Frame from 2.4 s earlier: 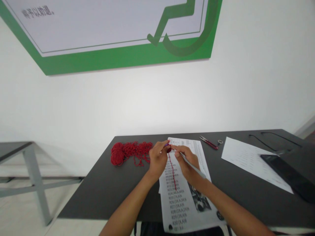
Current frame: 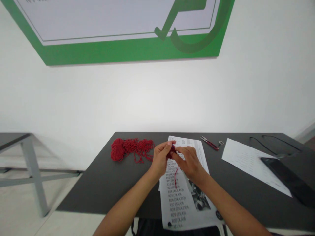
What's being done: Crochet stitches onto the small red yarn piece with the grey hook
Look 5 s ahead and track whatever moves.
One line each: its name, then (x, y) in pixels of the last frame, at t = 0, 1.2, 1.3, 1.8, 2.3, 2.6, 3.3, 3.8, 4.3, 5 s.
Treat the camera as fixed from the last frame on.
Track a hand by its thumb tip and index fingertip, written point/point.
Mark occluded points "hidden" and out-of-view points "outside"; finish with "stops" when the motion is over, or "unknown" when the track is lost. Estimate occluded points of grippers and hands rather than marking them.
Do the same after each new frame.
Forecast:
grey crochet hook: hidden (199, 163) (199, 163) (199, 160) (197, 171) (200, 167) (194, 168) (193, 170) (194, 167) (193, 174)
small red crochet piece: (172, 152) (167, 152) (168, 152) (166, 152) (165, 153) (166, 153) (166, 150) (163, 151) stops
left hand: (173, 142)/(176, 143) (176, 154)/(173, 140) (176, 155)/(173, 139) (173, 154)/(172, 140) (171, 149)/(174, 143) (170, 144)/(173, 143) (169, 143)/(170, 135) (166, 140)/(169, 137) stops
right hand: (175, 158)/(169, 155) (179, 156)/(178, 156) (179, 156)/(178, 156) (182, 154)/(179, 155) (177, 160)/(175, 162) (179, 158)/(176, 161) (176, 156)/(174, 160) (175, 159)/(174, 162) (177, 157)/(175, 159) (176, 162)/(174, 165)

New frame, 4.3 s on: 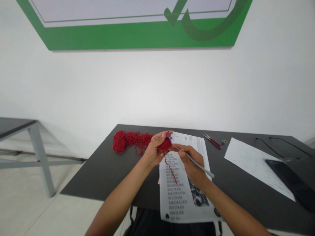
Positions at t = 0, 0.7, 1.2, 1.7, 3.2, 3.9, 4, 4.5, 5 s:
grey crochet hook: (197, 164) (195, 170) (196, 167) (194, 168) (195, 158) (200, 149) stops
small red crochet piece: (165, 145) (164, 144) (166, 144) (165, 141) (179, 149) stops
left hand: (167, 134)/(171, 133) (167, 133)/(171, 134) (173, 138)/(174, 132) (165, 133)/(172, 134) (179, 144)/(177, 131) (177, 142)/(175, 133) stops
right hand: (180, 153)/(177, 154) (178, 157)/(176, 159) (178, 153)/(176, 156) (177, 155)/(175, 158) (180, 145)/(181, 143) stops

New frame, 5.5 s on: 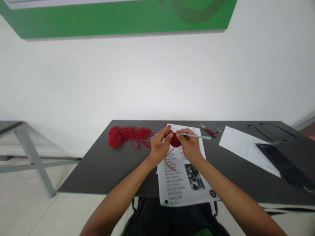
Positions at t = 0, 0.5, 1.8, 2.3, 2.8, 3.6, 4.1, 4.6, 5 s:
left hand: (173, 135)/(172, 127) (172, 134)/(172, 128) (174, 136)/(173, 129) (173, 135)/(171, 132) (172, 134)/(171, 134) (174, 137)/(174, 131) (171, 130)/(174, 132) (168, 130)/(170, 123) (173, 133)/(172, 126)

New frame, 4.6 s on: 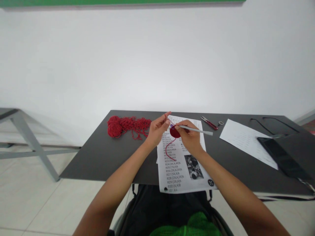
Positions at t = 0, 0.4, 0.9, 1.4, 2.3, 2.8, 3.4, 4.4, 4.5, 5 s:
grey crochet hook: (195, 130) (197, 131) (196, 131) (192, 138) (192, 134) (198, 125) (199, 128) (202, 128) (204, 127) (205, 123)
purple stitch marker: (173, 126) (174, 126) (174, 125) (172, 127) (171, 127) hidden hidden (166, 142) (166, 142) hidden
left hand: (170, 120)/(172, 113) (174, 124)/(173, 116) (174, 125)/(172, 120) (175, 125)/(172, 121) (177, 128)/(175, 123) (174, 131)/(177, 119) (175, 126)/(177, 117) (174, 124)/(171, 112) (174, 124)/(170, 110) (174, 126)/(170, 108)
right hand: (176, 126)/(176, 127) (177, 126)/(177, 126) (177, 126)/(177, 126) (176, 129)/(174, 129) (178, 127)/(175, 128) (179, 122)/(180, 122) (179, 123)/(181, 123) (185, 122)/(180, 123) stops

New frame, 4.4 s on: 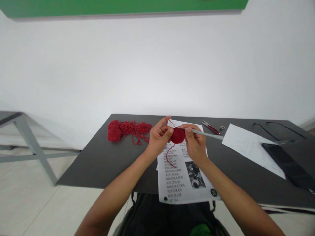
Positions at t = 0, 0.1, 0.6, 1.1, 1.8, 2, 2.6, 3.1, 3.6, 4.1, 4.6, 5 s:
grey crochet hook: (204, 134) (205, 133) (207, 130) (209, 133) (206, 142) (201, 147) (193, 154) (190, 153) (204, 142) (193, 148) (185, 156) (186, 153)
small red crochet piece: (178, 135) (177, 135) (177, 137) (177, 137) (176, 137) (175, 137) (177, 136) (177, 136) (174, 134) (170, 133) (168, 130) (168, 129)
left hand: (175, 129)/(171, 117) (175, 130)/(171, 115) (175, 132)/(171, 114) (174, 131)/(171, 114) (173, 132)/(171, 116) (173, 133)/(172, 118) (175, 131)/(169, 116) (175, 131)/(167, 115) (171, 130)/(167, 115) (169, 128)/(168, 116) (165, 129)/(170, 118) (165, 129)/(170, 117)
right hand: (187, 128)/(181, 128) (187, 128)/(182, 128) (187, 128)/(183, 129) (186, 131)/(182, 131) (182, 136)/(179, 133) (180, 138)/(176, 135) (177, 140)/(174, 134) (177, 137)/(174, 134) (184, 133)/(178, 132) (175, 136)/(176, 135) (174, 140)/(171, 139) (174, 139)/(171, 134)

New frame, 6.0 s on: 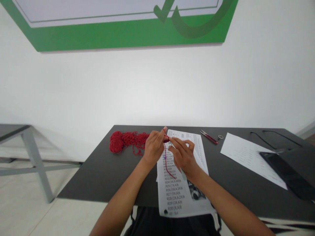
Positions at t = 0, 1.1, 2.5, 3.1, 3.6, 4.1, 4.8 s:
grey crochet hook: (178, 164) (192, 153) (194, 148) (194, 163) (195, 155) (194, 155) (192, 156)
small red crochet piece: (166, 139) (163, 147) (167, 146) (173, 151) (173, 148) (174, 153) (175, 146)
left hand: (163, 137)/(167, 127) (165, 138)/(167, 128) (173, 141)/(170, 132) (175, 144)/(173, 132) (169, 141)/(172, 133) (163, 133)/(163, 146) (165, 137)/(173, 132)
right hand: (172, 149)/(167, 150) (177, 148)/(176, 147) (184, 141)/(180, 143) (178, 149)/(172, 147) (179, 143)/(176, 144) (175, 148)/(171, 149) (177, 144)/(173, 144)

